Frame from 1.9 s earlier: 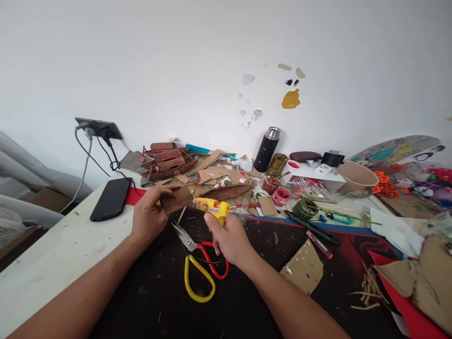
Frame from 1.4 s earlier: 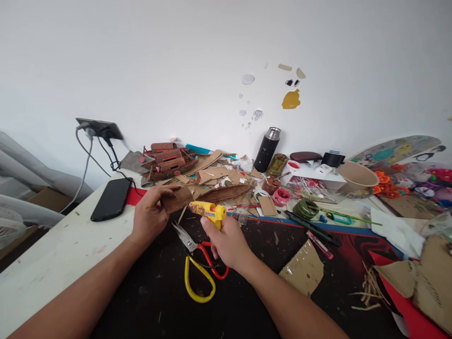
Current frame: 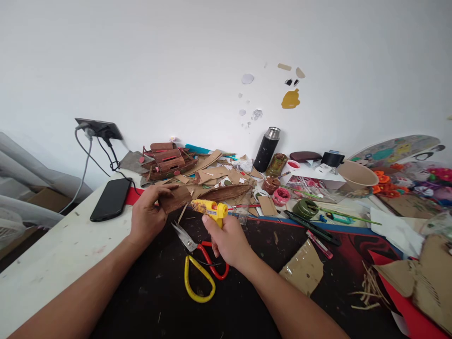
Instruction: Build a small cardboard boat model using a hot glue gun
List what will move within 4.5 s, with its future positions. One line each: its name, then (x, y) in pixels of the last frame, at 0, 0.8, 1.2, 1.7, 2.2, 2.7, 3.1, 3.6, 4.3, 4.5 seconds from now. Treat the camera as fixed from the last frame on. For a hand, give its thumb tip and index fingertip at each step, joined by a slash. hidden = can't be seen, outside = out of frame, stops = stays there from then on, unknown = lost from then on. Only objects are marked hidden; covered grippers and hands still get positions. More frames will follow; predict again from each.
right hand: (199, 217)/(211, 234) (199, 215)/(212, 234) (200, 215)/(212, 234) (202, 214)/(213, 233) (202, 214)/(214, 234) (202, 213)/(213, 234) (200, 216)/(212, 235) (198, 218)/(210, 234) (204, 209)/(211, 229) (199, 217)/(204, 232)

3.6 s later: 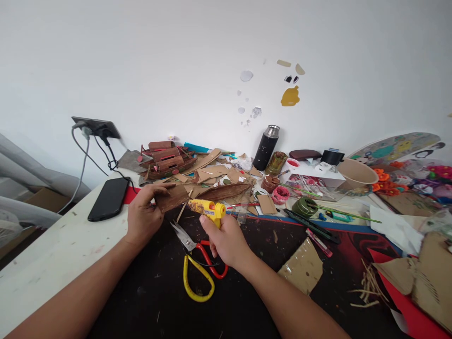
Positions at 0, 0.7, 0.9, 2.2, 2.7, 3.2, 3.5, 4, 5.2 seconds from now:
yellow hot glue gun: (209, 209) (216, 204) (209, 209) (119, 299) stops
curved cardboard canopy piece: (172, 199) (172, 198) (172, 198) (171, 198) (202, 211) (218, 199) (242, 181) (239, 178) (222, 196)
cardboard boat hull: (225, 191) (225, 191) (225, 191) (225, 191) (225, 191) (225, 191) (213, 195) (217, 196) (212, 210)
right hand: (197, 217)/(209, 234) (203, 208)/(210, 228) (198, 216)/(203, 231) (165, 239)/(171, 244) (222, 194)/(223, 211) (236, 191)/(238, 203) (252, 181)/(251, 191) (246, 182)/(245, 190) (229, 194)/(232, 202)

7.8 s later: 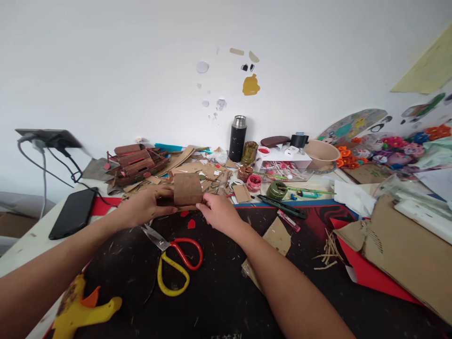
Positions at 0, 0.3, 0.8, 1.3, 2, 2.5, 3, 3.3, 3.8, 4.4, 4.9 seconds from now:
curved cardboard canopy piece: (187, 188) (185, 185) (185, 188) (186, 188) (187, 190) (183, 187) (183, 188) (182, 186) (167, 176) (176, 180) (182, 182)
cardboard boat hull: (186, 207) (185, 204) (185, 208) (185, 207) (187, 208) (183, 206) (183, 207) (183, 205) (174, 191) (184, 194) (188, 196)
right hand: (197, 204)/(199, 209) (196, 204)/(197, 201) (196, 205)/(199, 205) (196, 205)/(199, 205) (196, 205)/(201, 206) (196, 204)/(198, 204) (195, 206)/(197, 206) (197, 202)/(196, 201) (198, 193)/(200, 195) (200, 183)/(207, 198) (205, 180)/(213, 196)

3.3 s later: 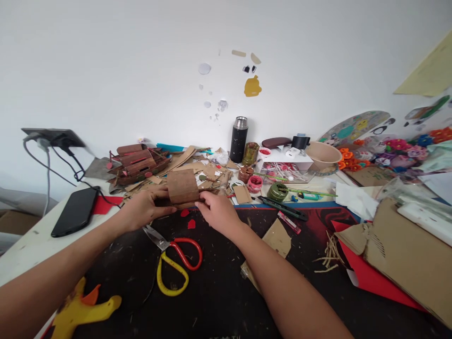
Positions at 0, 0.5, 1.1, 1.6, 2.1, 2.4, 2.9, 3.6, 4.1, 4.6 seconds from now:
curved cardboard canopy piece: (183, 186) (168, 176) (177, 180) (182, 182) (193, 181) (188, 187) (199, 188) (198, 189) (210, 178) (208, 182)
cardboard boat hull: (183, 205) (175, 191) (184, 194) (188, 196) (183, 204) (176, 219) (190, 219) (179, 196) (195, 192) (193, 196)
left hand: (180, 208)/(186, 197) (173, 200)/(172, 193) (183, 203)/(185, 194) (185, 208)/(181, 207) (171, 203)/(179, 194) (165, 189)/(177, 195) (186, 196)/(199, 203) (184, 196)/(190, 193) (123, 278)/(137, 252) unknown
right hand: (197, 202)/(196, 201) (198, 193)/(200, 195) (201, 183)/(208, 198) (205, 180)/(213, 197) (208, 178)/(213, 198) (204, 182)/(212, 202) (207, 179)/(206, 196) (190, 201)/(193, 207) (196, 193)/(206, 211) (193, 196)/(207, 214)

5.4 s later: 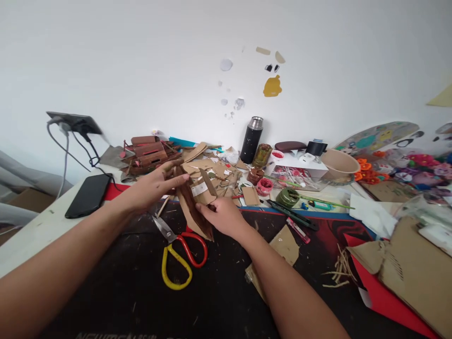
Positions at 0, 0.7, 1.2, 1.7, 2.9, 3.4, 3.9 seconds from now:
curved cardboard canopy piece: (203, 188) (205, 185) (201, 187) (204, 190) (167, 194) (166, 206) (188, 177)
cardboard boat hull: (191, 204) (193, 197) (191, 199) (192, 201) (166, 225) (181, 238) (192, 202)
right hand: (196, 205)/(211, 220) (202, 199)/(205, 207) (200, 201)/(200, 204) (205, 198)/(203, 203) (198, 194)/(199, 198) (213, 179)/(211, 194) (227, 170)/(229, 187)

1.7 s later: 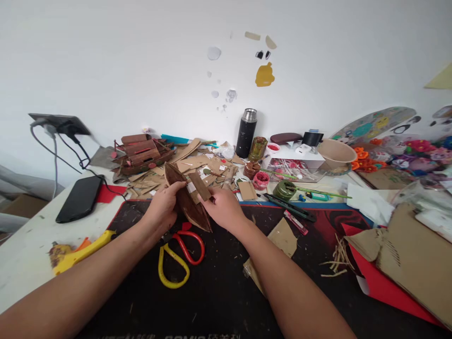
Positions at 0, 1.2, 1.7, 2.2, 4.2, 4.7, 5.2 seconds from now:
curved cardboard canopy piece: (199, 187) (160, 193) (159, 206) (180, 174) (184, 177) (169, 190) (176, 200)
cardboard boat hull: (187, 199) (161, 224) (175, 237) (186, 200) (197, 211) (183, 224) (189, 241)
left hand: (187, 183)/(188, 180) (173, 181)/(183, 187) (199, 184)/(208, 202) (166, 172)/(181, 184) (171, 187)/(183, 188) (184, 207)/(194, 210) (176, 215)/(194, 207)
right hand: (200, 195)/(199, 201) (192, 192)/(194, 196) (206, 175)/(205, 190) (221, 165)/(224, 183) (220, 166)/(213, 187) (210, 175)/(205, 197) (201, 183)/(202, 198)

